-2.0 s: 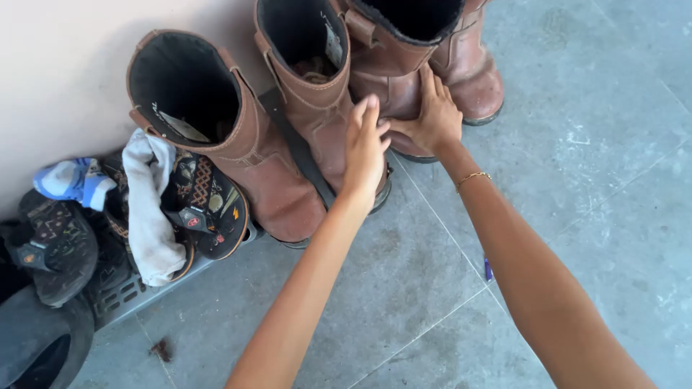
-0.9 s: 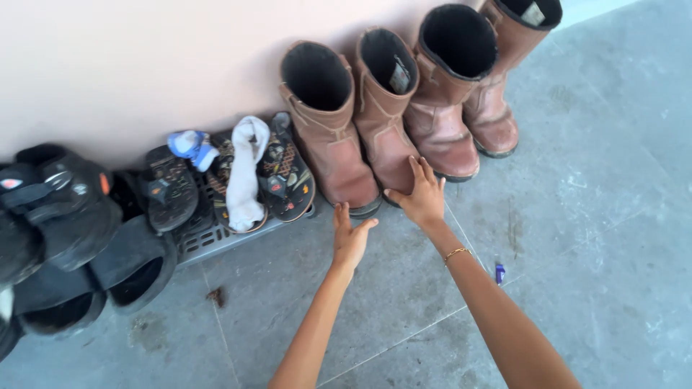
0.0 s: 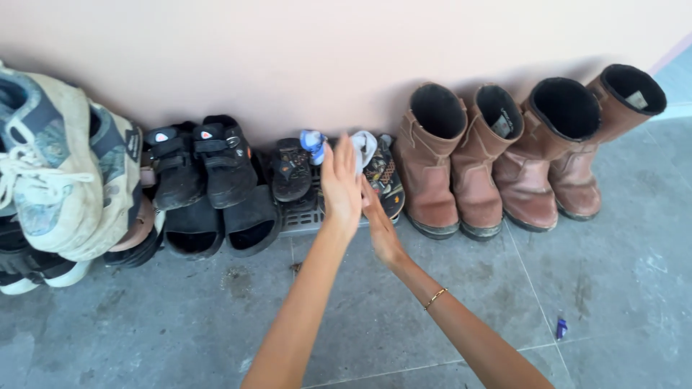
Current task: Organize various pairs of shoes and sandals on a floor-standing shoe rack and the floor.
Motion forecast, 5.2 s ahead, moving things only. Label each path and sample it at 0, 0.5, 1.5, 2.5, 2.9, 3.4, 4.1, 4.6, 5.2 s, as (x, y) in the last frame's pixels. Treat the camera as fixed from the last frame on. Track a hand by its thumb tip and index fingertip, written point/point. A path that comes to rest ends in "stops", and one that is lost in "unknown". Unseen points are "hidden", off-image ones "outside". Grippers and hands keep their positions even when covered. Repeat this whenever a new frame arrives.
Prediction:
white sock: (364, 149) (366, 158) (368, 175) (380, 139) stops
blue and white sock: (314, 145) (314, 145) (330, 146) (340, 153) (322, 150) (345, 147) stops
small black patterned flip-flop: (290, 170) (290, 170) (290, 170) (290, 170) (290, 170) (290, 170) (301, 172) (326, 161) (338, 152)
small black patterned flip-flop: hidden hidden hidden hidden hidden hidden (282, 183) (292, 193) (299, 179)
left hand: (325, 151)/(344, 134) (346, 161)/(335, 132) (334, 161)/(330, 149) (358, 118)/(354, 107) (319, 158)/(319, 154) (359, 135)/(355, 121) (315, 199)/(282, 165) (311, 214)/(310, 222) (311, 192)/(315, 203)
right hand: (364, 203)/(358, 182) (355, 106)/(323, 114) (372, 173)/(373, 163) (433, 149)/(436, 136) (393, 175)/(392, 159) (383, 189)/(383, 171) (310, 192)/(318, 190) (341, 174)/(346, 164) (355, 165)/(359, 155)

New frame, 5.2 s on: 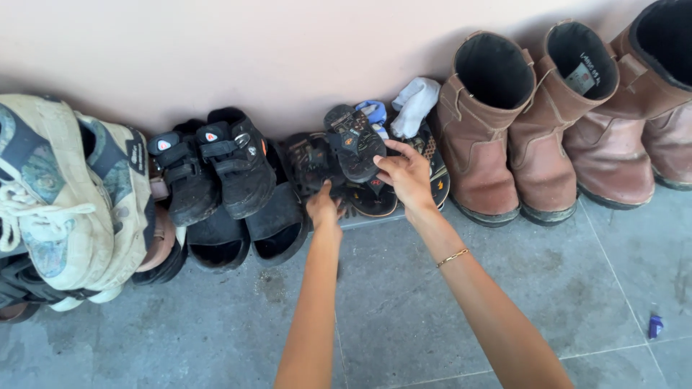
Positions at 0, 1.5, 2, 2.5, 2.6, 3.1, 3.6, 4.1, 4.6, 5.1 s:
small black patterned flip-flop: (354, 143) (345, 166) (324, 187) stops
small black patterned flip-flop: (314, 168) (309, 176) (294, 183) stops
blue and white lace-up sneaker: (49, 194) (49, 194) (49, 194) (49, 194) (49, 194) (49, 194) (18, 173) (5, 171) (25, 170) (88, 134)
blue and white lace-up sneaker: (121, 200) (121, 200) (121, 200) (121, 200) (121, 200) (121, 200) (121, 200) (121, 200) (110, 202) (87, 177)
left hand: (328, 181)/(334, 193) (335, 214)/(305, 202) (203, 199)/(130, 170) (15, 246)/outside (7, 255)/outside outside (75, 246)/outside (61, 243)/outside (48, 255)/outside (100, 232)/(28, 201)
right hand: (377, 159)/(383, 143) (357, 198)/(372, 168) (299, 176)/(313, 139) (190, 222)/(215, 136) (182, 236)/(207, 145) (177, 246)/(202, 160) (123, 273)/(154, 211) (79, 265)/(115, 246) (109, 232)/(138, 222) (150, 203)/(149, 196)

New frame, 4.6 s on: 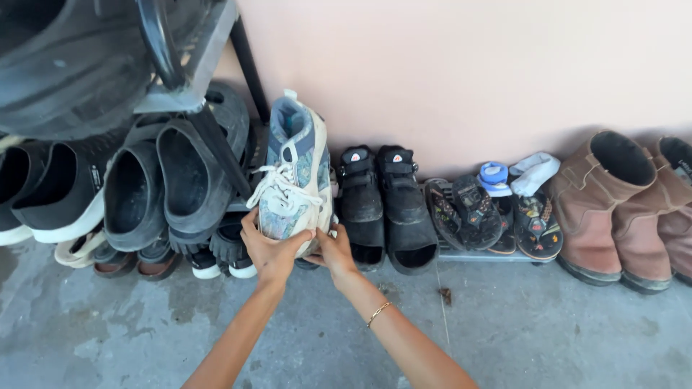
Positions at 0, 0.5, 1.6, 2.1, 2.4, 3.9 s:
pair of black velcro kids' shoes: (381, 184) (381, 184) (396, 169) (403, 174) (478, 163) (526, 184)
blue and white lace-up sneaker: (292, 173) (350, 153) (350, 151) (349, 149) (365, 149) (389, 174)
blue and white lace-up sneaker: (323, 205) (306, 185) stops
left hand: (311, 233)/(259, 211) (369, 218)/(319, 192) (368, 210)/(322, 186) (371, 206)/(324, 183) (383, 207)/(338, 182) (407, 224)/(364, 203)
right hand: (317, 228)/(325, 225) (379, 206)/(361, 203) (375, 176)/(374, 148) (391, 177)/(396, 150) (470, 166)/(480, 139) (461, 162)/(471, 150)

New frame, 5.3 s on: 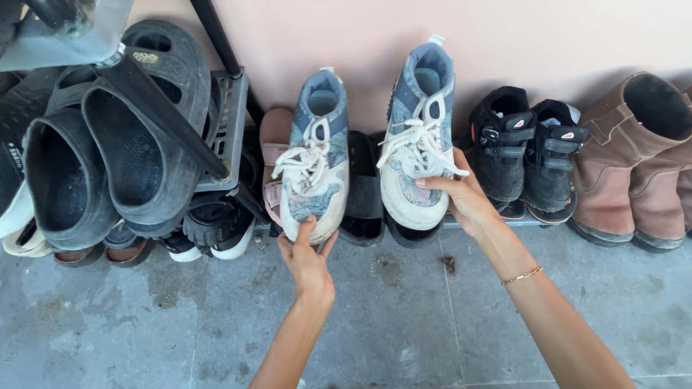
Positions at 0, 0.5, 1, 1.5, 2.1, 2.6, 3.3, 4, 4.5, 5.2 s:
blue and white lace-up sneaker: (418, 138) (417, 137) (421, 157) (420, 162) (434, 129) (347, 149) (357, 160) stops
blue and white lace-up sneaker: (315, 160) (335, 152) (355, 167) (353, 165) (370, 159) (433, 155) (428, 157) stops
left hand: (310, 219)/(295, 221) (328, 216)/(314, 211) (355, 218)/(341, 217) (352, 214)/(342, 218) (378, 214)/(366, 219) (425, 226)/(410, 223) (427, 217)/(403, 212) (421, 228)/(412, 215) (397, 227)/(381, 214) (351, 195)/(351, 189)
right hand: (420, 184)/(431, 147) (420, 187)/(430, 146) (427, 193)/(430, 163) (427, 196)/(426, 165) (441, 180)/(436, 149) (353, 188)/(349, 158) (360, 194)/(362, 170) (363, 194)/(364, 168) (383, 195)/(386, 159) (400, 201)/(465, 151)

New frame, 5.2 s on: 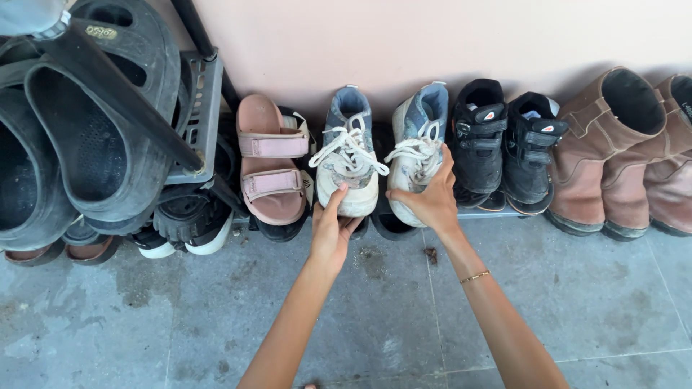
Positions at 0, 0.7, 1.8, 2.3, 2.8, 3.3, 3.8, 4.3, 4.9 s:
blue and white lace-up sneaker: (347, 153) (350, 151) (351, 150) (351, 149) (350, 146) (355, 147) (378, 140) (385, 146) (385, 146)
blue and white lace-up sneaker: (417, 155) (401, 147) (402, 148) (402, 145) (401, 142) (408, 147) (429, 135) (432, 141) (447, 151)
left hand: (341, 189)/(339, 184) (345, 196)/(343, 186) (363, 199)/(326, 175) (360, 201)/(338, 178) (360, 203)/(336, 180) (367, 209)/(341, 183) (380, 199)/(358, 172) (264, 246)/(228, 220) (169, 203)/(151, 217)
right hand: (388, 194)/(449, 144) (383, 204)/(426, 139) (374, 187)/(400, 144) (373, 187)/(391, 151) (372, 189)/(392, 151) (376, 194)/(395, 152) (393, 187)/(417, 148) (398, 190)/(424, 152) (320, 221)/(330, 193)

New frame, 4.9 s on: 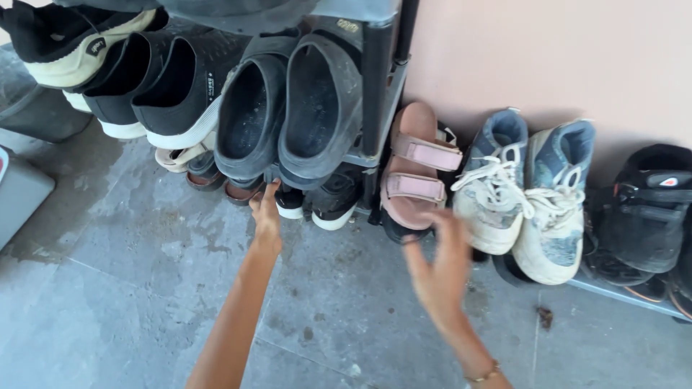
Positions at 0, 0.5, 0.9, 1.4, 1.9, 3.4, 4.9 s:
pair of black strappy sandals: (314, 186) (299, 188) (299, 187) (291, 205) (279, 284) (248, 311) (250, 323)
pair of black white-soled shoes: (314, 207) (299, 206) (295, 203) (280, 241) (273, 351) outside outside
left hand: (278, 182)/(260, 189) (271, 176)/(267, 181) (280, 164)/(282, 167) (270, 215)/(254, 225) (236, 329)/(239, 316) (260, 340)/(214, 315) (233, 333)/(210, 316)
right hand: (407, 239)/(424, 216) (345, 191)/(351, 209) (346, 183)/(334, 200) (327, 227)/(332, 235) (301, 347)/(330, 333) (323, 274)/(310, 237) (317, 308)/(320, 297)

